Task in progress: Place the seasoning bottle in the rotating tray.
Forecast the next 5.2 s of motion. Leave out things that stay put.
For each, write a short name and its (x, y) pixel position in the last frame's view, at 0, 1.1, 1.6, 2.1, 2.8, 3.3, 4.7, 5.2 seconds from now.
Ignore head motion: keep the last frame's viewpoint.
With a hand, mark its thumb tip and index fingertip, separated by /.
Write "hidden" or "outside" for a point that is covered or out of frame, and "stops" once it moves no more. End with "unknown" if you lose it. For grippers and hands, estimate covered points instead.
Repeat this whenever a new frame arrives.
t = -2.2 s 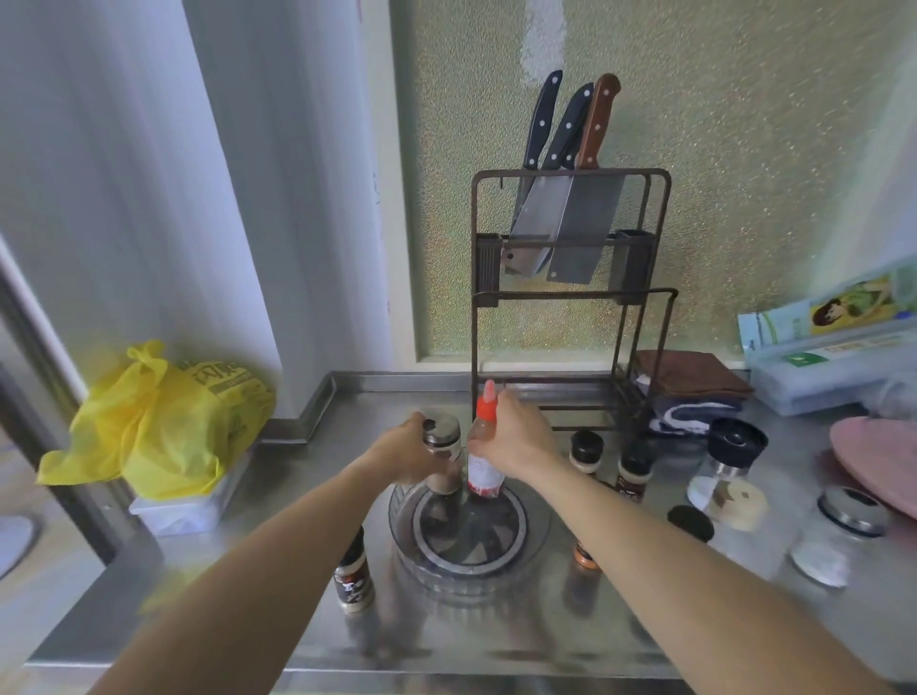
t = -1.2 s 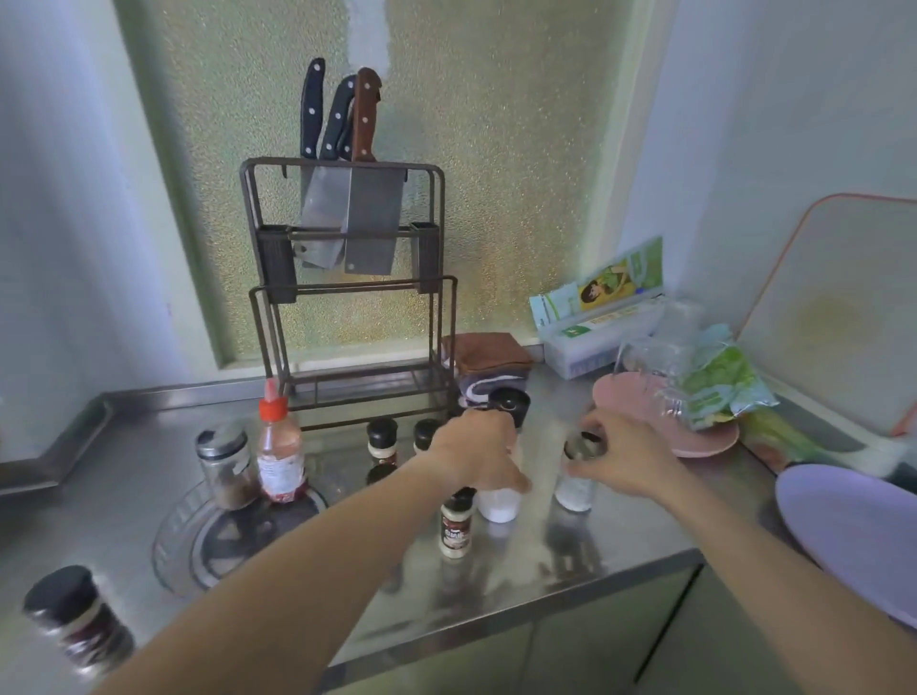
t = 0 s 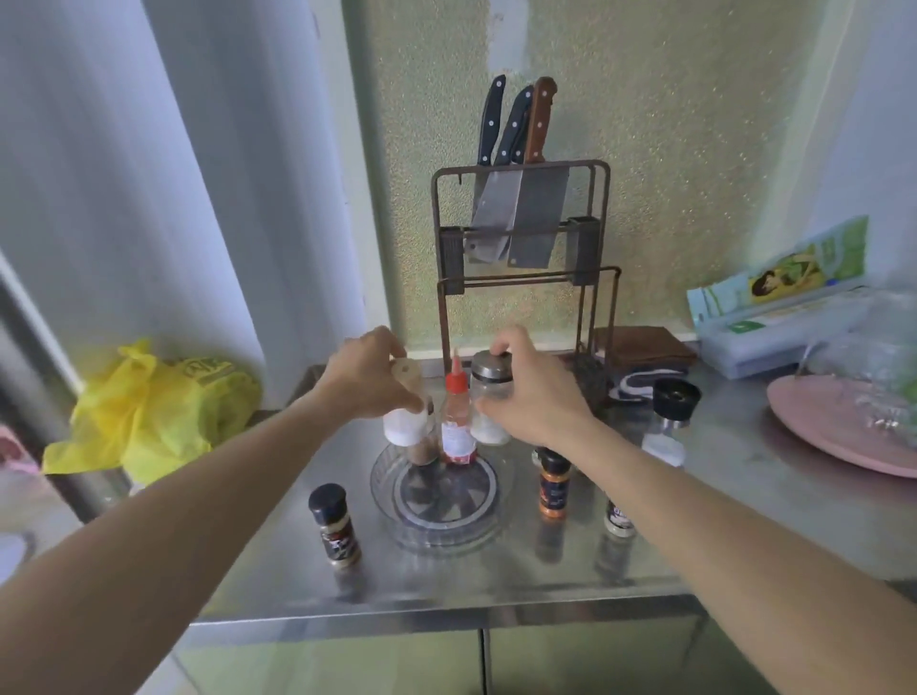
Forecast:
cream-lidded white shaker: (405, 406) (400, 437) (411, 428) stops
steel-lidded glass jar of white seasoning: (491, 397) (488, 444) (498, 452) stops
black-topped glass salt grinder: (669, 423) (669, 423) (669, 423) (667, 420) (406, 452) (387, 470) (388, 437) (388, 437)
black-capped brown spice bottle: (335, 526) (335, 526) (335, 526) (335, 526) (335, 526) (335, 526) (434, 488) (417, 502)
black-capped orange spice bottle: (553, 486) (553, 486) (553, 486) (553, 486) (553, 486) (553, 486) (466, 487) (447, 498)
left hand: (428, 408)/(404, 357) (417, 443)/(397, 406) (451, 414)/(400, 353) (554, 378)/(533, 340) (384, 419)/(352, 399) (363, 434)/(353, 441) (445, 479)/(443, 444) (437, 505)/(429, 473)
right hand: (481, 396)/(495, 353) (495, 437)/(507, 388) (634, 378)/(659, 348) (653, 414)/(667, 377) (390, 445)/(407, 392) (374, 471)/(388, 416) (458, 474)/(462, 432) (434, 491)/(442, 451)

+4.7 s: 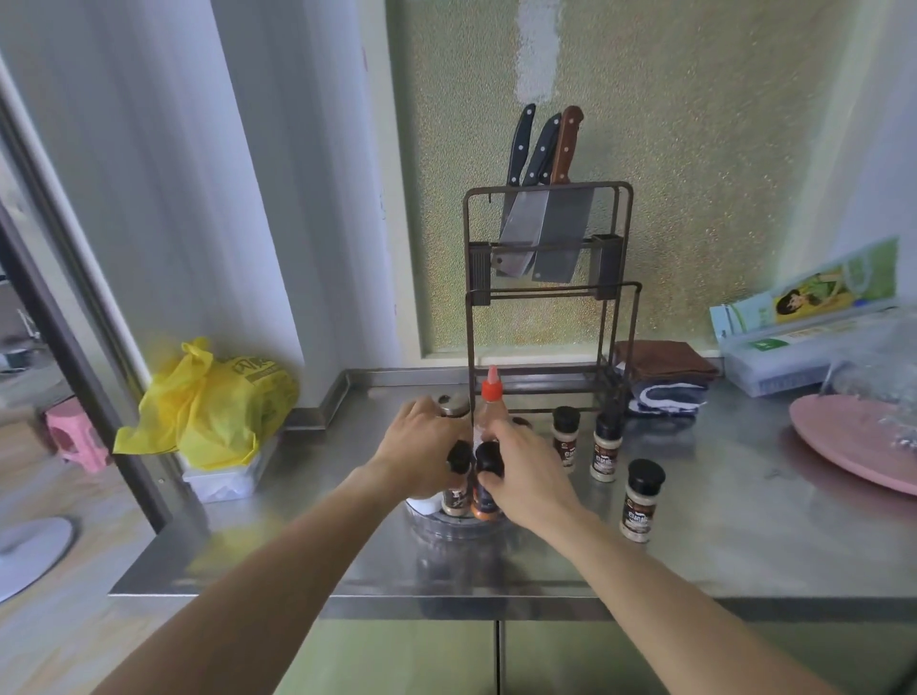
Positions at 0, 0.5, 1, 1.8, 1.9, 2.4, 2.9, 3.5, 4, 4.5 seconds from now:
black-capped brown spice bottle: (457, 481) (441, 494) (431, 486) (431, 486) (430, 486) (424, 485) (426, 484) hidden hidden (427, 469)
black-capped orange spice bottle: (487, 481) (469, 491) (457, 486) stops
black-capped pale spice bottle: (640, 500) (640, 500) (640, 500) (586, 422) (540, 418) (481, 478) (487, 489) (494, 484) stops
black-capped pale spice bottle: (565, 437) (565, 437) (565, 437) (565, 437) (565, 437) (565, 437) (565, 437) (567, 443) (578, 426) (453, 383)
black-capped pale spice bottle: (606, 446) (606, 446) (606, 446) (606, 446) (606, 446) (606, 446) (606, 446) (609, 438) (614, 421) (485, 369)
left hand: (468, 474)/(466, 443) (459, 498)/(453, 469) (459, 481)/(452, 414) (558, 442)/(560, 411) (473, 433)/(476, 414) (430, 489)/(433, 449) (430, 495)/(435, 449) (566, 412)/(580, 394) (576, 412)/(583, 392) (456, 380)/(459, 347)
right hand: (480, 470)/(484, 431) (458, 484)/(466, 449) (616, 448)/(620, 428) (576, 425)/(585, 392) (533, 416)/(539, 385) (472, 466)/(484, 437) (475, 492)/(493, 464) (597, 429)/(610, 406) (606, 415)/(611, 389) (479, 358)/(482, 327)

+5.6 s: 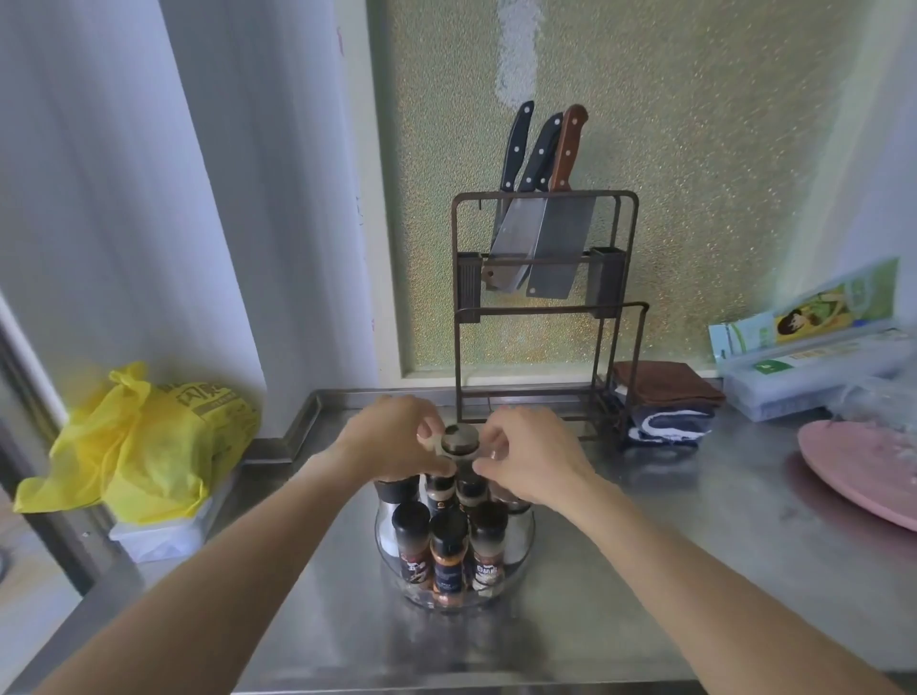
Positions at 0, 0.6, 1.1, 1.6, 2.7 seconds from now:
clear round rotating tray: (454, 555) (451, 558) (456, 558) (415, 511) (375, 446)
left hand: (455, 465)/(442, 435) (365, 565)/(383, 538) (383, 564)/(391, 527) (344, 519)/(362, 491) (319, 442)/(315, 423)
right hand: (475, 460)/(479, 441) (520, 555)/(517, 534) (523, 545)/(514, 530) (471, 491)/(460, 479) (420, 426)/(430, 415)

